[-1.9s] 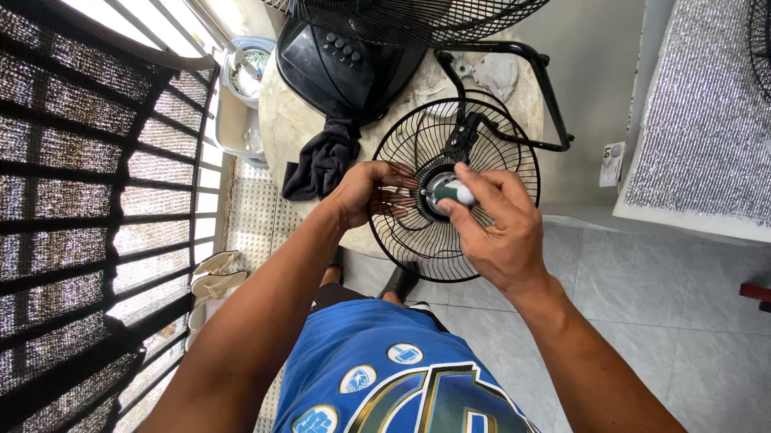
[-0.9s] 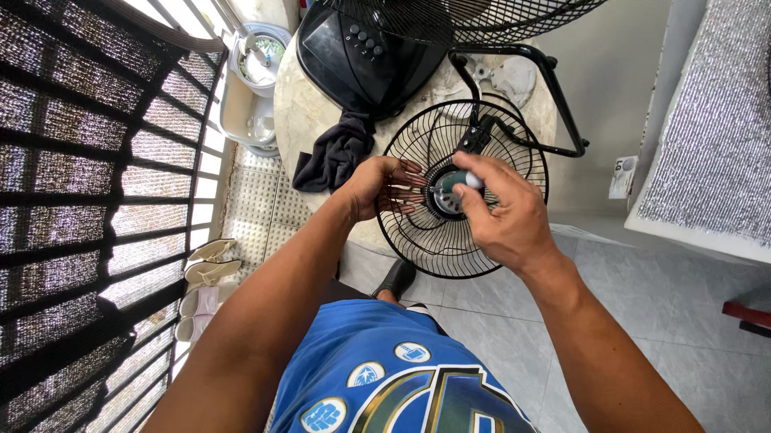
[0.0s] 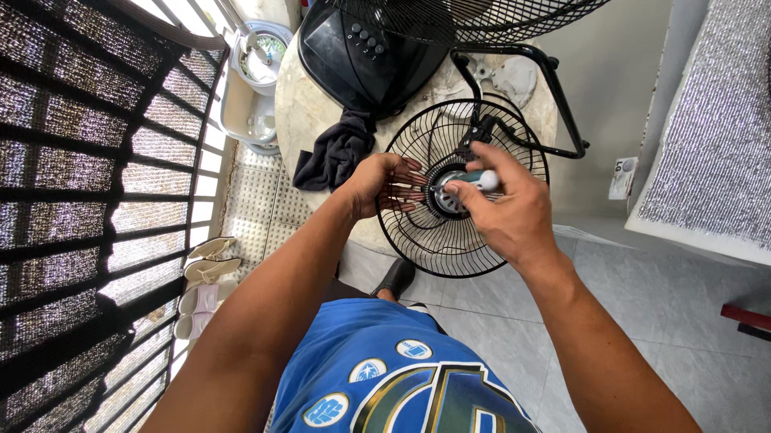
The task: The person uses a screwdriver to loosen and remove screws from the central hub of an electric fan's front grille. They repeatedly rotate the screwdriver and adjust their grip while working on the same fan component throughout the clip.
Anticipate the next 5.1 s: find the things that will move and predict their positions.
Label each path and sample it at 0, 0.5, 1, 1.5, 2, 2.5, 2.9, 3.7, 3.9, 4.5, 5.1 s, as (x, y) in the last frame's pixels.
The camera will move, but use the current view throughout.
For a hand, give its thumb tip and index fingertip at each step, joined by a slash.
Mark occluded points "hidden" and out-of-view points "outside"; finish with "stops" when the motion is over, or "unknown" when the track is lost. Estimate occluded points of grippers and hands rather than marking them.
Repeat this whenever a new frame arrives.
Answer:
green and white screwdriver: (473, 180) (471, 177) (463, 180) (465, 178) (455, 181) (455, 177) (452, 177) (457, 179) (462, 174) stops
right hand: (455, 186)/(473, 148) (458, 184)/(469, 152) (445, 188)/(456, 156) (449, 188)/(460, 154) (447, 192)/(447, 154) (463, 191)/(450, 160) (452, 193)/(448, 160) (451, 184)/(451, 159) (461, 182)/(454, 155) (453, 182)/(455, 153) (451, 183)/(458, 149)

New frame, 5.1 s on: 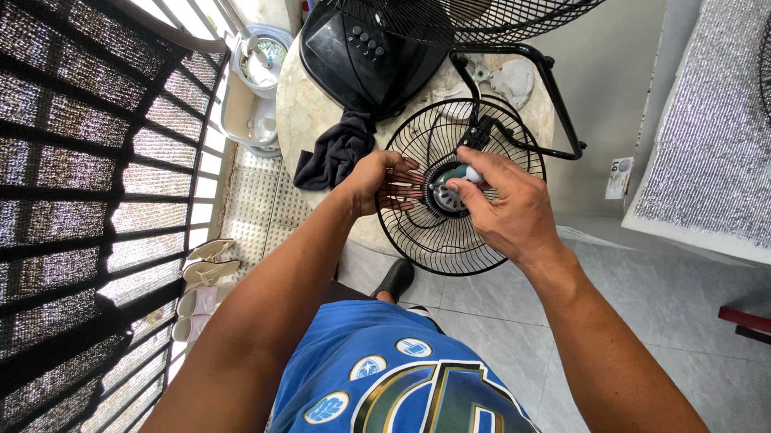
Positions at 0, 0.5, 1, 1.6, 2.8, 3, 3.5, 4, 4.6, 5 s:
green and white screwdriver: (465, 174) (466, 174) (461, 177) (464, 172) (456, 171) (453, 172) (458, 173) (401, 227) (331, 225) (286, 223)
left hand: (402, 166)/(416, 166) (402, 166)/(416, 166) (401, 165)/(416, 165) (401, 164)/(416, 165) (401, 163)/(415, 165) (401, 162)/(418, 164) (401, 164)/(418, 165) (402, 164)/(416, 165) (401, 152)/(415, 159) (397, 148)/(409, 156)
right hand: (449, 182)/(457, 149) (450, 182)/(459, 151) (445, 185)/(451, 154) (448, 181)/(460, 149) (451, 183)/(447, 147) (445, 189)/(444, 152) (446, 184)/(455, 152) (464, 189)/(446, 166) (408, 235)/(402, 212) (407, 231)/(407, 210)

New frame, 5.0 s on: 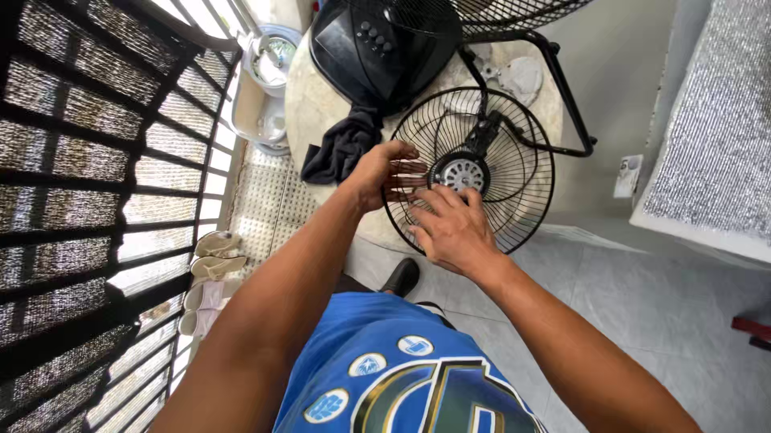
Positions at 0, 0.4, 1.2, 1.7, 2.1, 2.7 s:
green and white screwdriver: (293, 221) (248, 218) stops
black fan grille with motor and tube stand: (465, 176) (462, 172) (470, 173) (479, 175) (473, 176) (460, 152)
left hand: (404, 147)/(416, 155) (402, 149)/(415, 156) (408, 151)/(417, 155) (420, 152)/(426, 155) (417, 160)/(418, 151) (399, 151)/(394, 146)
right hand: (412, 232)/(413, 211) (411, 226)/(412, 207) (469, 207)/(473, 193) (481, 203)/(486, 190) (507, 207)/(517, 195) (501, 188)/(508, 178)

